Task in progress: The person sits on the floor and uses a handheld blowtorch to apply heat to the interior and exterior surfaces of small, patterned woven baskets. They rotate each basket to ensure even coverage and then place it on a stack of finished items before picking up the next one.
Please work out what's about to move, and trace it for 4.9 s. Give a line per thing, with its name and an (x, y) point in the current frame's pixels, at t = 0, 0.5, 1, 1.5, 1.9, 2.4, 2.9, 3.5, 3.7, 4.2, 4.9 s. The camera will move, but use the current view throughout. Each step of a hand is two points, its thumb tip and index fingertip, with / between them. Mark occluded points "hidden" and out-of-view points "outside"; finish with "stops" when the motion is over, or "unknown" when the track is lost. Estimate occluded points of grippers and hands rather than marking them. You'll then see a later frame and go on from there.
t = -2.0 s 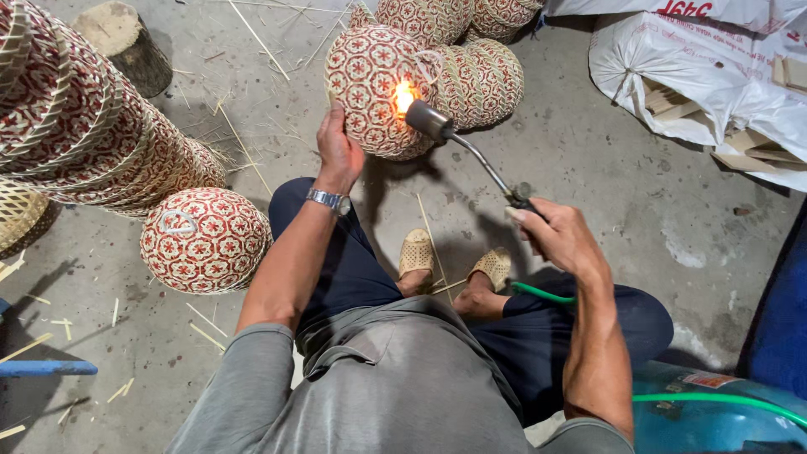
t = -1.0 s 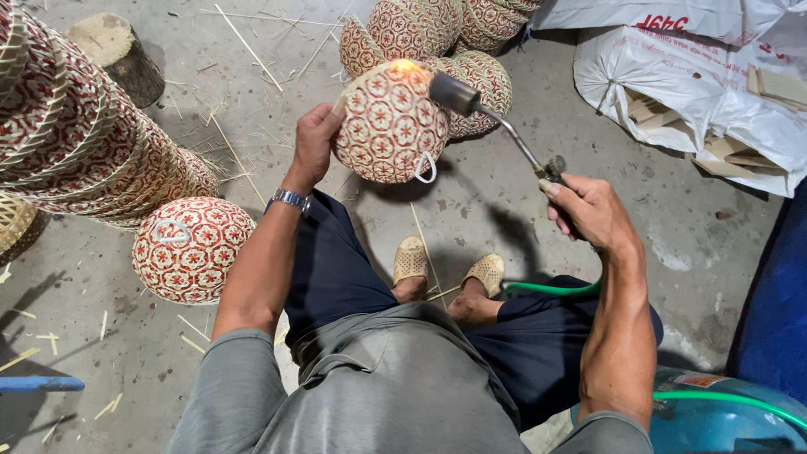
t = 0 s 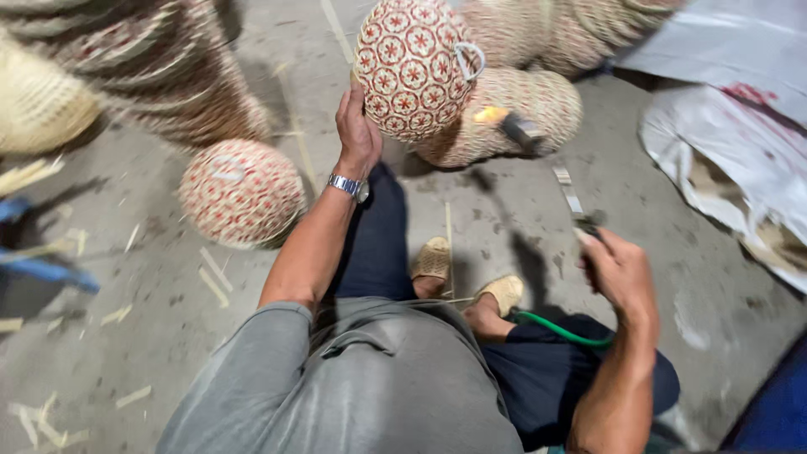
gas blowtorch: (557, 174) (556, 158) (543, 159) (587, 140) (670, 136) (687, 138) (680, 133) (661, 135) (650, 138) (581, 160) (572, 206)
red-patterned woven basket: (412, 68) (281, 147) (226, 183) (230, 179) stops
red-patterned woven basket: hidden hidden hidden hidden hidden hidden hidden (416, 149) (435, 177) (494, 211) (489, 234)
red-patterned woven basket: hidden (442, 126) (442, 126) (442, 126) (442, 126) (442, 126) (446, 117) (413, 170) (439, 193) (527, 209) (516, 286)
left hand: (351, 86)/(369, 74) (217, 193)/(225, 170) (174, 228)/(183, 214) (251, 172)/(163, 144) (231, 169)/(181, 149) (358, 141)/(352, 115) (485, 144)/(498, 111) (424, 163)/(420, 158) (447, 168)/(436, 171) (510, 202)/(503, 207) (494, 221)/(483, 234)
right hand: (584, 235)/(583, 257) (568, 209)/(565, 229) (556, 213)/(553, 230) (589, 203)/(585, 225) (650, 198)/(636, 219) (663, 200)/(650, 216) (650, 191)/(644, 203) (634, 189)/(633, 202) (618, 198)/(623, 205) (531, 210)/(561, 213) (525, 243)/(558, 251)

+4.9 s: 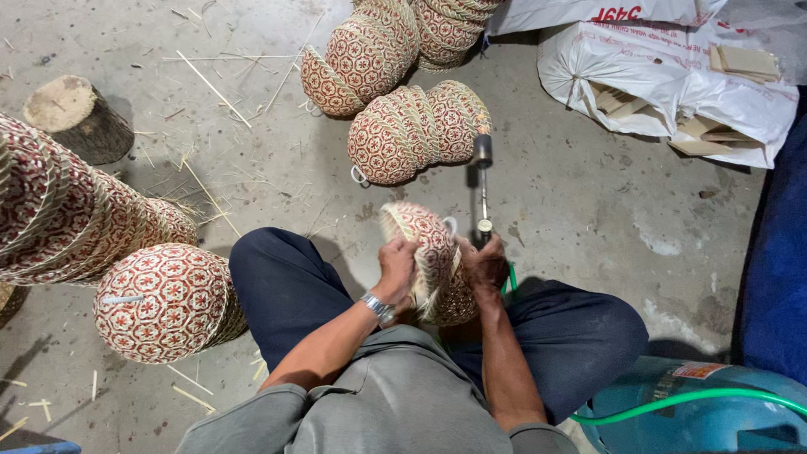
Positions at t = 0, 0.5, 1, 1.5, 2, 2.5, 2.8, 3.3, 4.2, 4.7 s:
gas blowtorch: (483, 192) (481, 176) (431, 200) (438, 189) (429, 198) (455, 185) (455, 185) (461, 175) (453, 166) (435, 176)
red-patterned woven basket: (417, 250) (355, 144) (315, 129) (313, 137) (306, 124) (304, 126) (303, 131) (312, 154) (342, 156) (346, 146)
red-patterned woven basket: (454, 290) (452, 248) (467, 297) stops
left hand: (417, 236)/(412, 252) (316, 161)/(326, 164) (264, 144)/(281, 143) (250, 132)/(261, 149) (239, 150)/(257, 131) (220, 128)/(247, 115) (216, 119)/(236, 123) (243, 119)/(240, 149) (299, 148)/(308, 146) (318, 165)/(323, 155)
right hand: (457, 242)/(490, 235) (495, 223)/(494, 234) (469, 245)/(482, 256) (480, 234)/(494, 249) (474, 243)/(493, 261) (503, 232)/(510, 258) (503, 232)/(511, 256) (505, 219)/(514, 243) (494, 205)/(508, 227) (472, 213)/(487, 212)

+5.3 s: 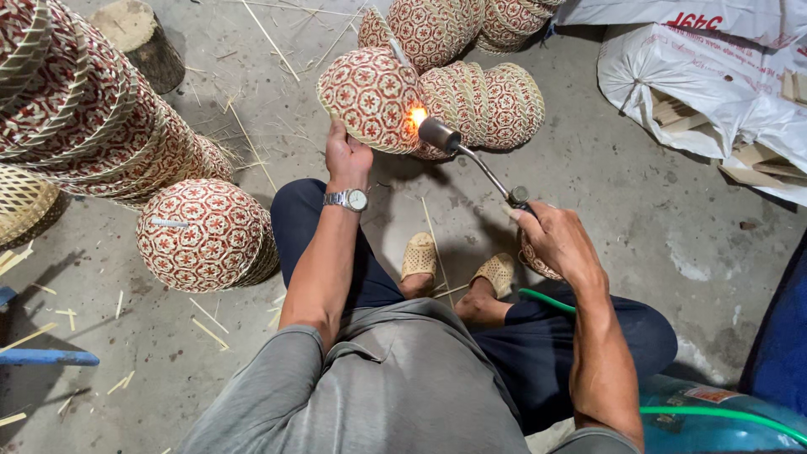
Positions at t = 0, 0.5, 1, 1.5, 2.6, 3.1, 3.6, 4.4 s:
gas blowtorch: (483, 166) (468, 180) (522, 156) (535, 131) (534, 118) (485, 78) (534, 83) (530, 105)
red-patterned woven basket: (372, 101) (374, 94) (377, 73) (391, 100) (397, 76) (426, 97) (451, 125) (459, 190)
left hand: (334, 116)/(342, 103) (330, 120)/(337, 107) (310, 92)/(322, 70) (331, 79)/(341, 77) (389, 160)/(398, 146) (409, 178)/(419, 161) (443, 203)/(453, 191) (404, 187)/(414, 184)
right hand: (515, 213)/(529, 224) (509, 220)/(521, 227) (559, 208)/(559, 239) (575, 186)/(577, 221) (563, 168)/(575, 202) (518, 135)/(525, 162) (502, 161)/(519, 177) (526, 175)/(544, 186)

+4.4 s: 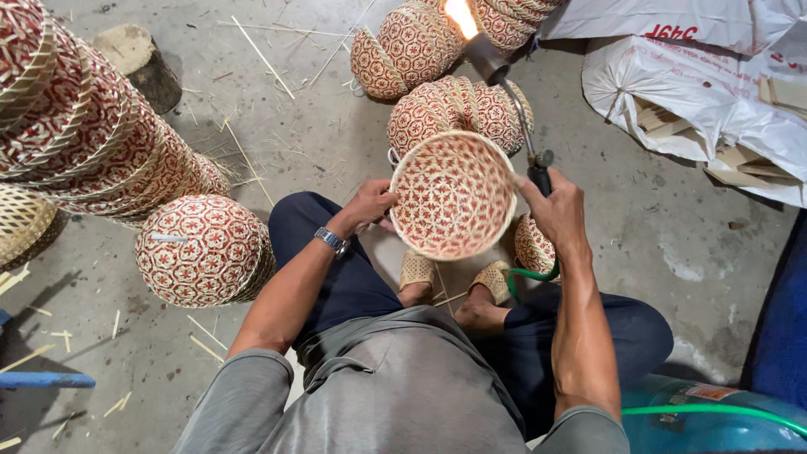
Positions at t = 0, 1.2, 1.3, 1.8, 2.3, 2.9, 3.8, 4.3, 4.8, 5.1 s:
gas blowtorch: (518, 111) (428, 153) (419, 163) (440, 165) (447, 179) (477, 168) (486, 132) (486, 180) (482, 148) (451, 188)
red-patterned woven basket: (453, 195) (401, 109) (404, 111) (396, 104) (368, 98) (380, 103) (406, 133) (421, 140) (435, 148) (430, 142)
left hand: (400, 194)/(409, 191) (378, 166)/(368, 149) (379, 167)/(371, 152) (375, 163)/(368, 149) (363, 161)/(349, 147) (350, 153)/(351, 143) (356, 148)/(358, 146) (373, 158)/(378, 153) (383, 163)/(371, 133) (379, 163)/(383, 137)
right hand: (517, 178)/(535, 188) (455, 202)/(465, 203) (452, 207)/(459, 207) (466, 215)/(479, 215) (480, 230)/(492, 233) (501, 219)/(517, 221) (505, 190)/(524, 199) (502, 217)/(519, 226) (499, 193)/(515, 192) (483, 219)/(495, 219)

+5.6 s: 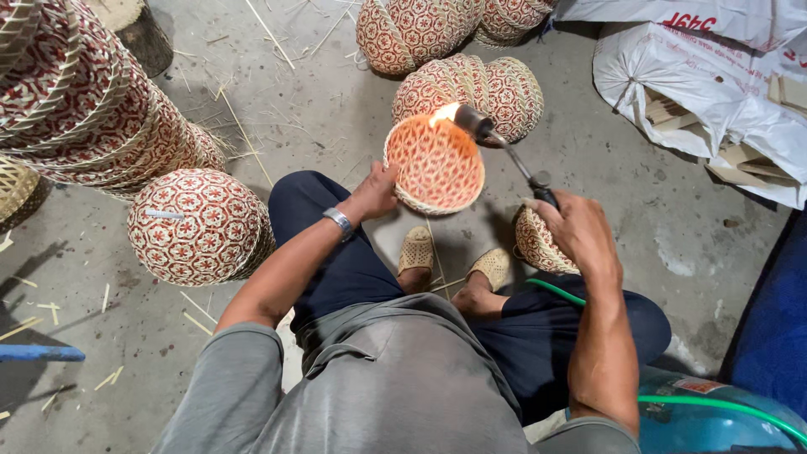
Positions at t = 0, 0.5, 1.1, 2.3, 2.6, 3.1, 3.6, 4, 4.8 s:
gas blowtorch: (511, 153) (524, 159) (516, 144) (532, 137) (526, 121) (520, 141) (482, 147) (500, 153) (517, 131)
red-patterned woven basket: (434, 164) (372, 128) (381, 98) (389, 98) (401, 100) (402, 85) (398, 89) (376, 86) (246, 115)
left hand: (396, 195)/(399, 172) (386, 124)/(382, 118) (312, 83)/(331, 81) (325, 63)/(335, 79) (364, 81)/(377, 78) (356, 84)/(372, 75) (360, 100)/(371, 88) (320, 92)/(332, 75) (145, 181)/(140, 157)
right hand: (531, 202)/(548, 210) (553, 214)/(557, 225) (552, 204)/(560, 229) (570, 200)/(570, 226) (562, 184)/(570, 211) (556, 198)/(566, 221) (522, 200)/(536, 213) (536, 205)/(544, 223) (540, 189)/(542, 209)

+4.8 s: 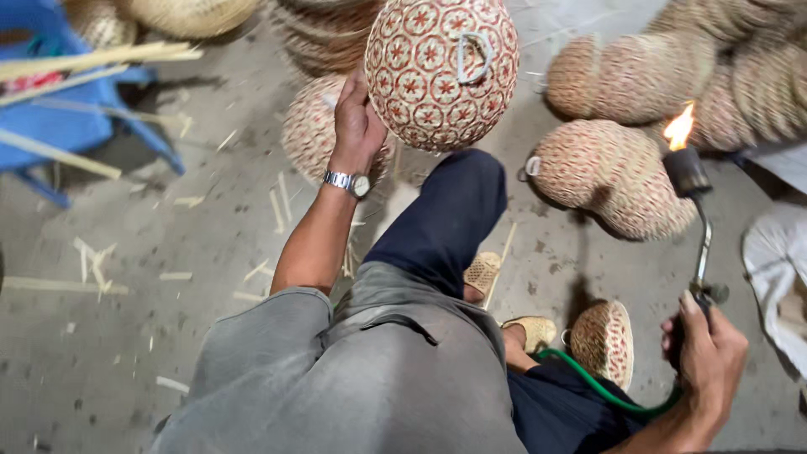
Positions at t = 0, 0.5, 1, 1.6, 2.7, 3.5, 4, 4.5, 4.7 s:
gas blowtorch: (704, 235) (663, 217) (666, 220) (766, 233) outside (793, 259) (660, 238) (665, 245) (675, 248)
red-patterned woven basket: (441, 71) (334, 110) (337, 120) (348, 113) (332, 107) stops
red-patterned woven basket: (601, 343) (601, 343) (601, 343) (601, 343) (559, 311) (562, 170) (557, 104) (561, 101) (564, 96)
left hand: (360, 74)/(367, 54) (278, 137)/(282, 124) (319, 128)/(272, 103) (375, 115)/(345, 71) (561, 324)/(566, 322) (556, 155)/(553, 170) (535, 97)/(548, 100) (528, 86)/(541, 85) (527, 77)/(542, 76)
right hand: (687, 299)/(673, 318) (656, 284)/(648, 300) (657, 286)/(649, 306) (730, 293)/(712, 312) (772, 349)/(762, 357) (744, 315)/(722, 324) (658, 308)/(651, 319) (660, 313)/(650, 335) (670, 319)/(658, 340)

